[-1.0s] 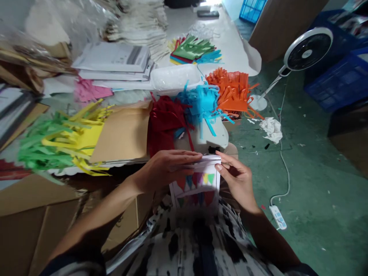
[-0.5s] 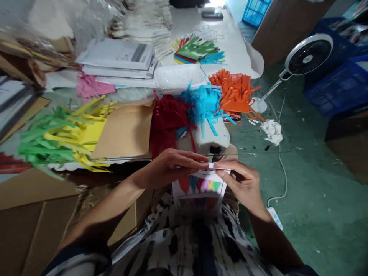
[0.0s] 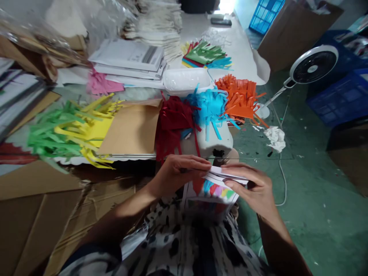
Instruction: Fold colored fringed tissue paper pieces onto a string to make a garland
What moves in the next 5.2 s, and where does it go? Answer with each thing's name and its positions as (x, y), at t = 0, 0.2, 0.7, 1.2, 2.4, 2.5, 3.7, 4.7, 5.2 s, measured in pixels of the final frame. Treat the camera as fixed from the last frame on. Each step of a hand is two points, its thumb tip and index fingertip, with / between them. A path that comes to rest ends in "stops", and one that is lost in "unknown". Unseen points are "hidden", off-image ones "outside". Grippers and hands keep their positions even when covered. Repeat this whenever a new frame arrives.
white garland package with colorful tassel print: (210, 195) (210, 194) (205, 179) (203, 174) (195, 138) (189, 137) (215, 158) stops
tan sticker backing sheet: (132, 129) (132, 129) (132, 129) (132, 129) (131, 130) (122, 115) (213, 104) (216, 139) (216, 142)
left hand: (205, 175)/(212, 167) (206, 176)/(211, 167) (207, 185)/(216, 164) (202, 169)/(207, 156) (138, 93)/(144, 91) (130, 74)/(141, 76) (191, 48)/(187, 49) (198, 69)/(196, 75) (218, 108)/(215, 89)
right hand: (226, 180)/(225, 172) (226, 177)/(223, 170) (221, 181)/(216, 171) (213, 169)/(205, 161) (207, 95)/(204, 94) (197, 94)/(194, 87) (264, 95)/(258, 88) (270, 121)/(262, 139) (271, 129)/(262, 130)

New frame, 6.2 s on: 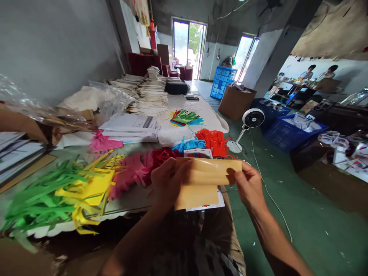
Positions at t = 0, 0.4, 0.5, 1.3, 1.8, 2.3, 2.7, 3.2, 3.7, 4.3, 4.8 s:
tan sticker backing sheet: (202, 180) (204, 182) (207, 179) (212, 182) (210, 184) (207, 182) (207, 182) (201, 184) (198, 185) (194, 188) (193, 199)
left hand: (189, 161)/(178, 176) (188, 158)/(180, 175) (192, 157)/(188, 169) (192, 163)/(191, 173) (204, 168)/(202, 170) (196, 161)/(201, 168) (199, 167)/(197, 167) (189, 166)/(188, 163) (186, 167)/(185, 164) (187, 168)/(185, 164) (197, 169)/(197, 169)
right hand: (233, 168)/(226, 169) (229, 166)/(225, 168) (231, 165)/(227, 166) (240, 170)/(236, 168) (236, 174)/(234, 171) (229, 174)/(230, 174) (227, 174)/(227, 172) (227, 171)/(225, 160) (228, 175)/(223, 171) (226, 172)/(225, 170) (211, 176)/(208, 173)

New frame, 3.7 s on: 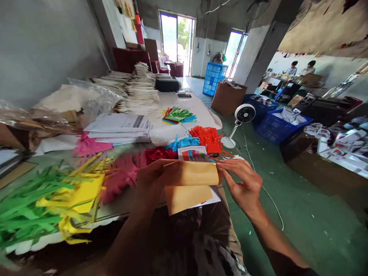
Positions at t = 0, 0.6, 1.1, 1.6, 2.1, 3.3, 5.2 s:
white garland package with colorful tassel print: (197, 177) (197, 177) (197, 177) (197, 177) (197, 177) (197, 177) (202, 214)
tan sticker backing sheet: (193, 183) (189, 186) (190, 197) (191, 191) (195, 197) (144, 184) (119, 187)
left hand: (180, 166)/(179, 163) (181, 166)/(179, 163) (191, 167)/(191, 167) (189, 167)/(190, 168) (196, 173)/(198, 180) (144, 145)/(144, 155) (203, 194)/(201, 185)
right hand: (222, 170)/(218, 167) (220, 168)/(219, 166) (206, 173)/(203, 170) (206, 174)/(209, 177) (200, 171)/(197, 165) (202, 176)/(199, 176) (216, 182)/(215, 182)

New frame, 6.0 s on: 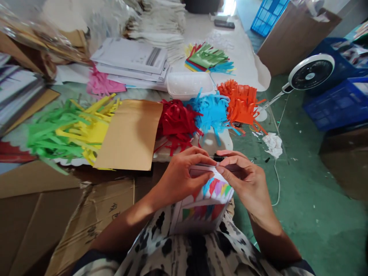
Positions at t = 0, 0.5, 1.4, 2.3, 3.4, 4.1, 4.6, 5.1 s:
white garland package with colorful tassel print: (202, 201) (203, 197) (198, 161) (134, 60) (123, 44) stops
orange fringed tissue sheet: (241, 103) (241, 103) (241, 103) (241, 103) (241, 103) (241, 103) (244, 98) (261, 82)
left hand: (212, 173)/(218, 166) (211, 167)/(208, 162) (168, 177)/(173, 157) (143, 68)/(132, 40) (195, 149)/(203, 147) (234, 126)/(238, 129) (234, 93)/(239, 88) (239, 69)/(240, 70)
right hand: (218, 167)/(219, 167) (218, 169)/(230, 146) (244, 141)/(241, 132) (208, 147)/(202, 144) (325, 220)/(295, 233) (249, 117)/(246, 118) (267, 92)/(262, 94) (308, 35)/(307, 41)

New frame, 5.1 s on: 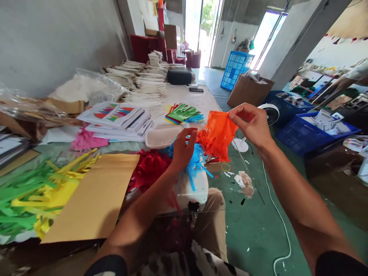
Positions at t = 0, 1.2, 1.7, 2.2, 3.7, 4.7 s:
orange fringed tissue sheet: (219, 134) (225, 179) (206, 182) (216, 188) (200, 197) (206, 204)
left hand: (195, 131)/(198, 130) (254, 179)/(243, 169) (202, 162)/(200, 155) (200, 192)/(208, 192) (179, 194)/(185, 189) (199, 214)/(203, 207)
right hand: (228, 116)/(230, 118) (277, 191)/(243, 176) (230, 184)/(232, 188) (230, 180)/(235, 187) (227, 211)/(219, 202) (217, 215)/(209, 207)

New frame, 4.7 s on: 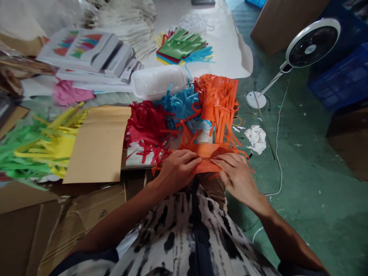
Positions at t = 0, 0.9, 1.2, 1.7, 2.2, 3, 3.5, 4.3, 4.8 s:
orange fringed tissue sheet: (207, 158) (204, 151) (204, 151) (205, 147) (218, 151) (193, 151) (210, 157) (207, 154) (215, 154)
left hand: (198, 167)/(203, 161) (194, 149)/(189, 154) (192, 149)/(188, 152) (206, 161)/(213, 154) (211, 168)/(217, 158) unknown
right hand: (218, 168)/(209, 161) (217, 151)/(220, 154) (216, 151)/(219, 153) (216, 149)/(219, 151) (263, 149)/(256, 140) (220, 168)/(208, 163) (220, 167)/(213, 162) (220, 154)/(223, 157) (230, 154)/(229, 147)

